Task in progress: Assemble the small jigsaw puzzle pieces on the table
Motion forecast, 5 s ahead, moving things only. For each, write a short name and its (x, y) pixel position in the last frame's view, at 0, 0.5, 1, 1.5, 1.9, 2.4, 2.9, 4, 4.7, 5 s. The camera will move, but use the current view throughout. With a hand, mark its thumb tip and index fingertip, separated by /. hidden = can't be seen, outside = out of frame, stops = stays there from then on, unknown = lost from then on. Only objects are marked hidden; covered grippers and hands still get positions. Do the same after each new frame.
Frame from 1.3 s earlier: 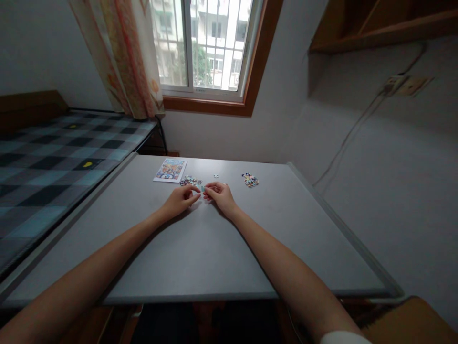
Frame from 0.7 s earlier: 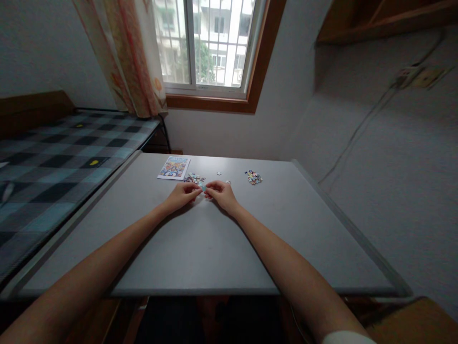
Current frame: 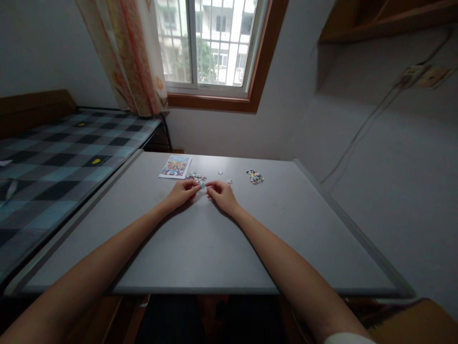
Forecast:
right hand: (206, 190)/(204, 188) (207, 190)/(204, 186) (207, 190)/(202, 185) (206, 193)/(200, 186) (206, 193)/(200, 188) (205, 196)/(199, 195) (205, 196)/(199, 196) (204, 196)/(199, 197) (205, 195)/(200, 194) (206, 189)/(206, 187)

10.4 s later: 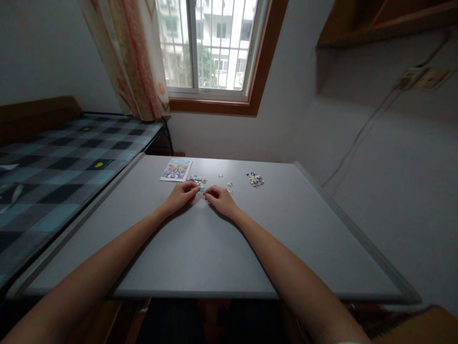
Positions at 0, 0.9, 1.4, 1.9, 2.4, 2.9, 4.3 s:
small jigsaw piece with light blue back: (203, 189) (203, 190) (209, 176) stops
right hand: (205, 196)/(203, 197) (205, 193)/(205, 192) (211, 176)/(212, 178) (215, 173)/(211, 173) (214, 177)/(209, 178) (215, 177)/(210, 176) (213, 192)/(208, 190)

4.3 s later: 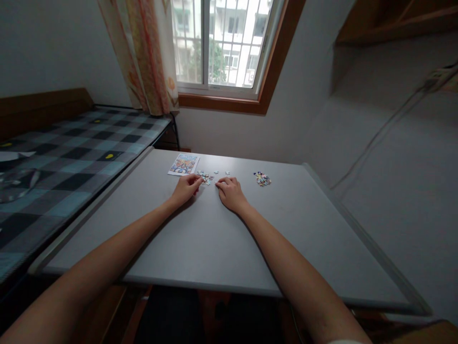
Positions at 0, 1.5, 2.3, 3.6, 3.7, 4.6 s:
left hand: (204, 180)/(202, 184) (204, 191)/(196, 197) (205, 189)/(203, 190) (207, 194)/(211, 191) (209, 194)/(209, 193) (206, 197)/(213, 193)
right hand: (219, 189)/(214, 186) (214, 194)/(208, 195) (214, 194)/(208, 194) (218, 195)/(213, 194) stops

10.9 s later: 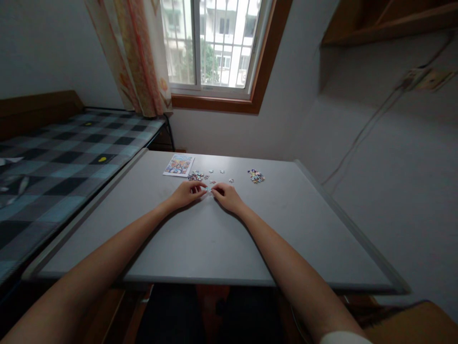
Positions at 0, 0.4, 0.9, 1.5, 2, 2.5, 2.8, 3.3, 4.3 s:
small jigsaw piece with light blue back: (209, 189) (209, 189) (209, 189) (223, 168) (228, 172) stops
right hand: (213, 192)/(211, 194) (213, 192)/(210, 193) (212, 190)/(211, 193) (224, 167)/(222, 168) (228, 169)/(227, 170) (228, 169)/(226, 171) (227, 170)/(226, 171) (227, 169)/(226, 170) (222, 173)/(222, 172)

